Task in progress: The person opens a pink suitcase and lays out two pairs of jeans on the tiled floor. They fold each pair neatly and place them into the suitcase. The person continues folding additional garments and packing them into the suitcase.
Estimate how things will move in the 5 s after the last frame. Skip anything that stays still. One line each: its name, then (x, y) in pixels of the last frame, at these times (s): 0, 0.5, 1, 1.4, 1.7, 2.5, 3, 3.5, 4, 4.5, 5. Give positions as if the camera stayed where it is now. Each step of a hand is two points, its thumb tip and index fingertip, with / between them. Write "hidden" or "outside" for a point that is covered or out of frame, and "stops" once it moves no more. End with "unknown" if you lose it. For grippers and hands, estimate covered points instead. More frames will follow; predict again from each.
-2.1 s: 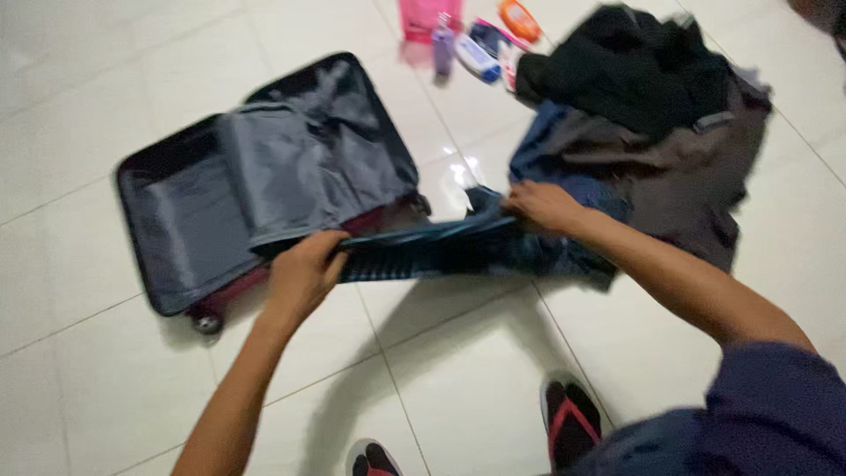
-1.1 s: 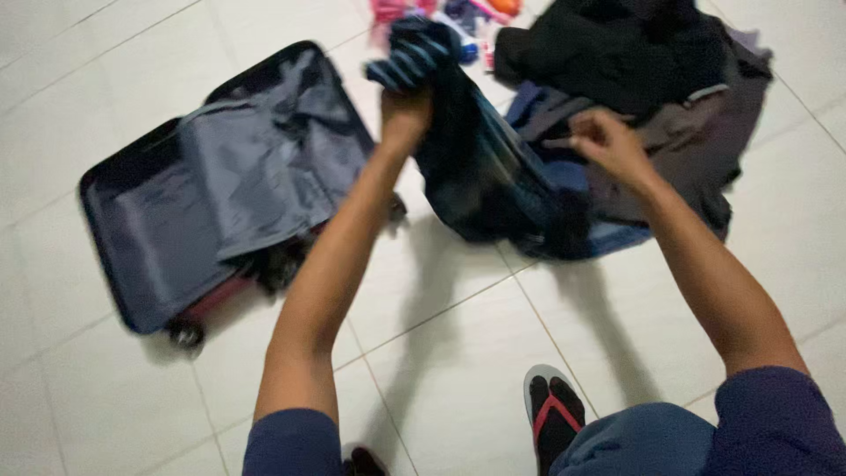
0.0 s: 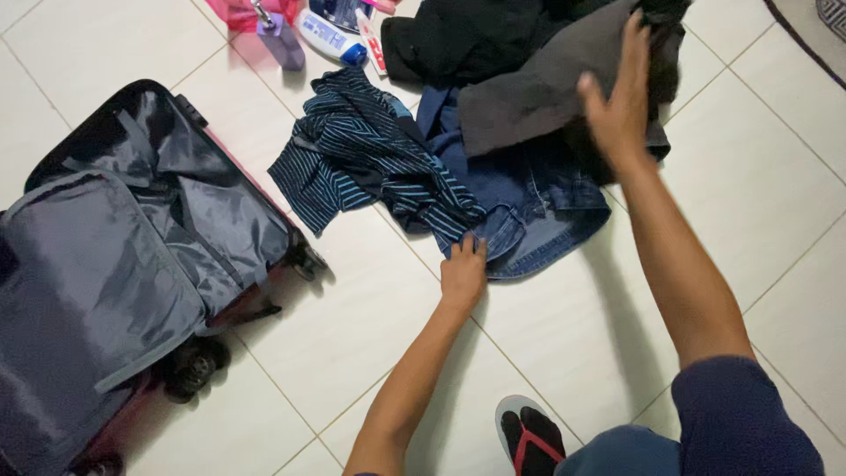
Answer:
ripped blue jeans: (522, 205) hidden (765, 146) hidden hidden outside outside outside outside (331, 378) (209, 420)
left hand: (480, 260)/(483, 234) (527, 262)/(524, 243) (435, 282)/(402, 229) (401, 289)/(413, 248) (407, 321)/(412, 279) (131, 439)/(157, 397) (216, 449)/(206, 450) outside (233, 375)/(184, 348) (217, 319)/(204, 291) (240, 321)/(195, 295)
right hand: (587, 86)/(625, 37) (523, 212)/(522, 181) (592, 39)/outside (455, 287)/(408, 240) (524, 223)/(523, 198) outside (560, 276)/(559, 287) (572, 268)/(580, 254) (534, 163)/(569, 104) (479, 160)/(483, 121) (451, 153)/(445, 124)

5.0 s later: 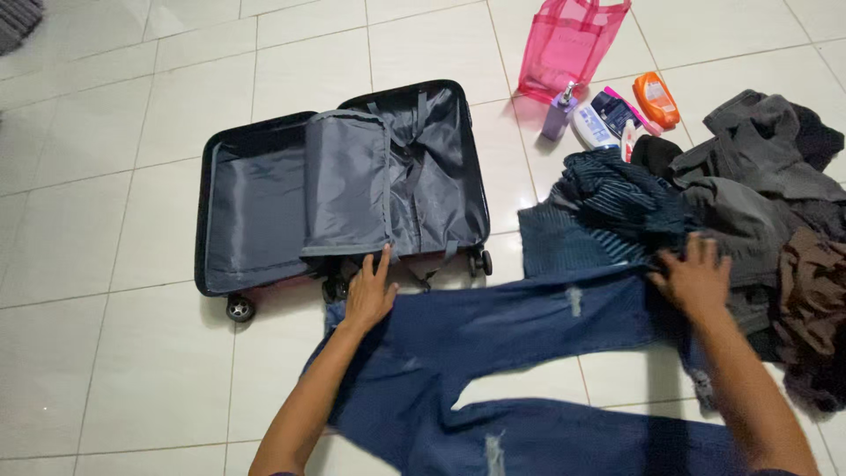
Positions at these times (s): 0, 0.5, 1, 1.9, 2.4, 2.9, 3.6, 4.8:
ripped blue jeans: (502, 350) (510, 397) (500, 422) (506, 418) (505, 414) (498, 427) stops
left hand: (395, 286)/(385, 246) (352, 451)/(359, 388) (313, 412)/(306, 383) (295, 377)/(299, 336) outside/(326, 427) (309, 343)/(301, 328) (312, 353)/(301, 364) (325, 408)/(324, 396)
right hand: (644, 276)/(653, 250) outside/(614, 425) (678, 445)/(684, 414) (776, 326)/(802, 311) (658, 439)/(653, 391) (597, 413)/(591, 370) (591, 436)/(566, 391) (594, 434)/(566, 391)

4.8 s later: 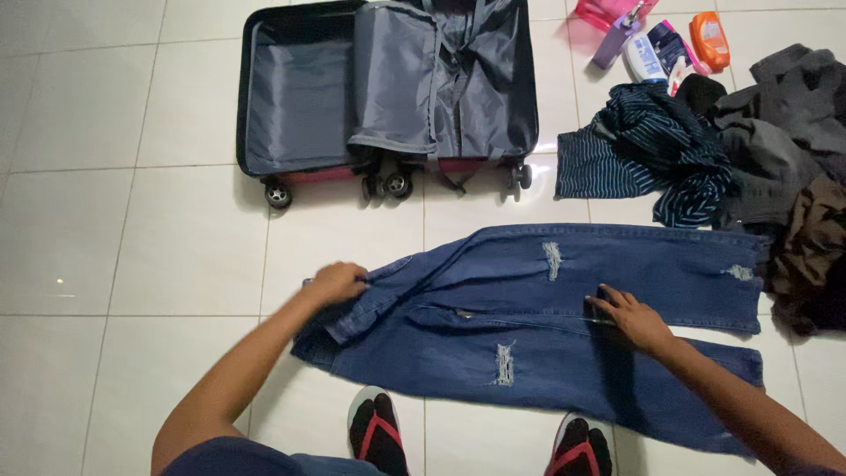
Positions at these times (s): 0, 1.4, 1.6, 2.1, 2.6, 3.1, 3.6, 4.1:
ripped blue jeans: (522, 321) (522, 307) (528, 311) (523, 307) (512, 315) (509, 317) (513, 264) (512, 267)
left hand: (366, 289)/(364, 281) (333, 311)/(316, 300) (328, 315)/(308, 307) (321, 343)/(317, 340) (285, 340)/(282, 336) (258, 277)/(254, 290) (311, 257)/(298, 236) (302, 231)/(297, 229)
right hand: (610, 333)/(588, 296) (614, 351)/(624, 319) (662, 361)/(657, 326) (709, 424)/(734, 439) (775, 431)/(774, 427) (799, 336)/(799, 334) (751, 258)/(750, 256) (743, 242)/(749, 246)

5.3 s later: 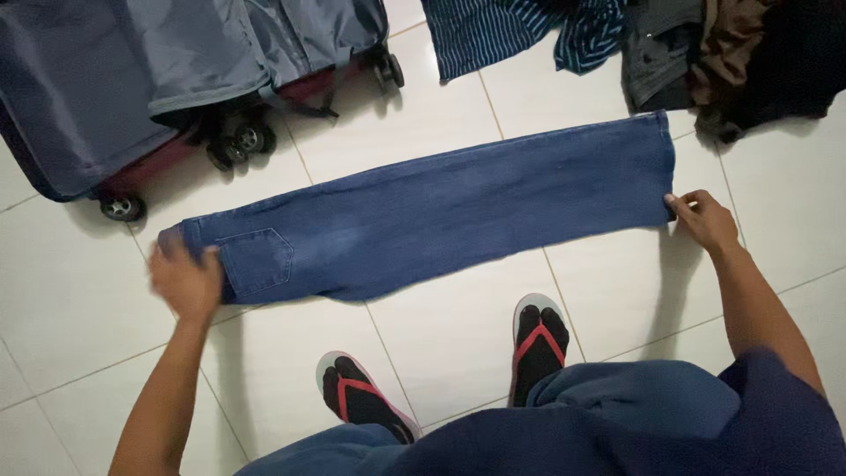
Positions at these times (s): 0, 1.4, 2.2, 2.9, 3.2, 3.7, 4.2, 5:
ripped blue jeans: (436, 216) (452, 239) (479, 234) (510, 234) (523, 220) (522, 208) (489, 215) (464, 210)
left hand: (213, 249)/(176, 231) (431, 229)/(416, 191) (390, 211)/(382, 190) (343, 192)/(333, 178) (365, 177)/(344, 149) (405, 195)/(380, 151) (490, 220)/(481, 203) (572, 198)/(563, 165)
right hand: (666, 195)/(685, 198) (668, 200)/(685, 205) (705, 193)/(725, 186) (730, 210)/(762, 199) (744, 202)/(784, 193) (739, 204)/(777, 180) (704, 201)/(727, 173) (568, 234)/(582, 202)

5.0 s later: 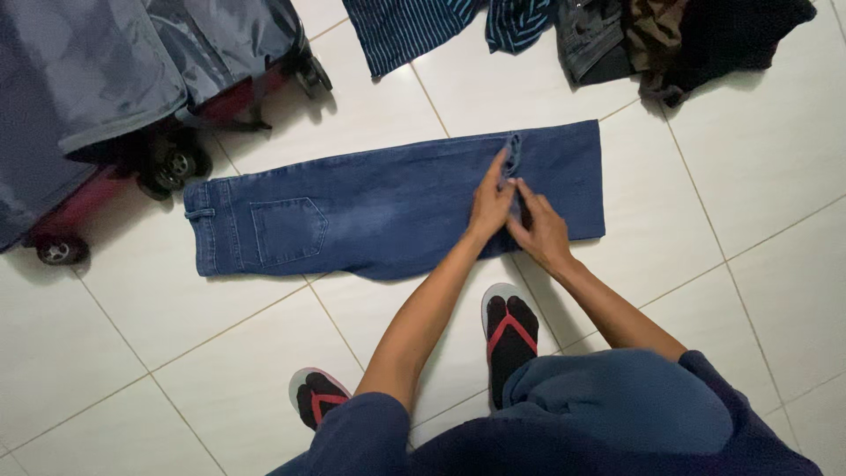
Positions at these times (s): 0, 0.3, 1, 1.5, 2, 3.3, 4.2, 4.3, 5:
ripped blue jeans: (403, 205) (403, 197) (401, 198) (428, 192) (451, 184) (396, 207) (428, 188) (454, 191) (429, 218)
left hand: (510, 179)/(497, 147) (501, 178)/(480, 150) (500, 205)/(496, 166) (536, 225)/(526, 184) (550, 212)/(537, 179) (453, 207)/(426, 165) (488, 218)/(472, 176) (487, 203)/(476, 177) (374, 216)/(366, 201)
right hand: (507, 216)/(516, 181) (503, 211)/(504, 185) (592, 164)/(610, 158) (606, 168)/(625, 160) (627, 166)/(649, 125) (504, 192)/(520, 159) (537, 163)/(543, 150) (562, 165)/(574, 151) (457, 258)/(452, 213)

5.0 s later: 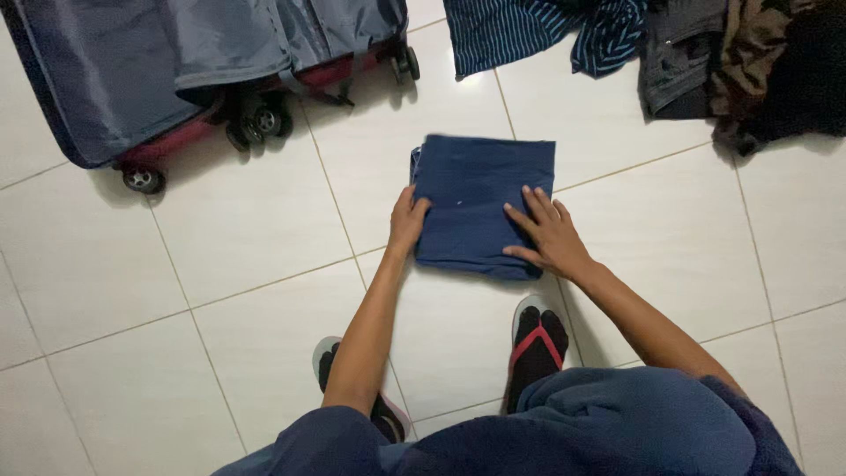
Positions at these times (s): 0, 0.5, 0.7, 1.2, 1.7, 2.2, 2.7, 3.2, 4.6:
ripped blue jeans: (482, 205) (477, 199) (475, 189) (476, 215) (469, 201) (462, 205) (471, 204) (473, 203) (293, 200)
left hand: (431, 194)/(424, 180) (427, 174)/(401, 163) (428, 155)/(403, 146) (519, 260)/(508, 202) (480, 268)/(489, 200) (504, 281)/(512, 241) (496, 167)/(488, 126) (448, 164)/(407, 144) (280, 168)/(248, 153)
right hand: (504, 247)/(507, 204) (500, 277)/(499, 235) (513, 289)/(498, 258) (527, 190)/(527, 168) (542, 176)/(550, 168) (510, 202)/(507, 160) (510, 217)/(510, 175) (533, 207)/(559, 182) (542, 208)/(540, 197)

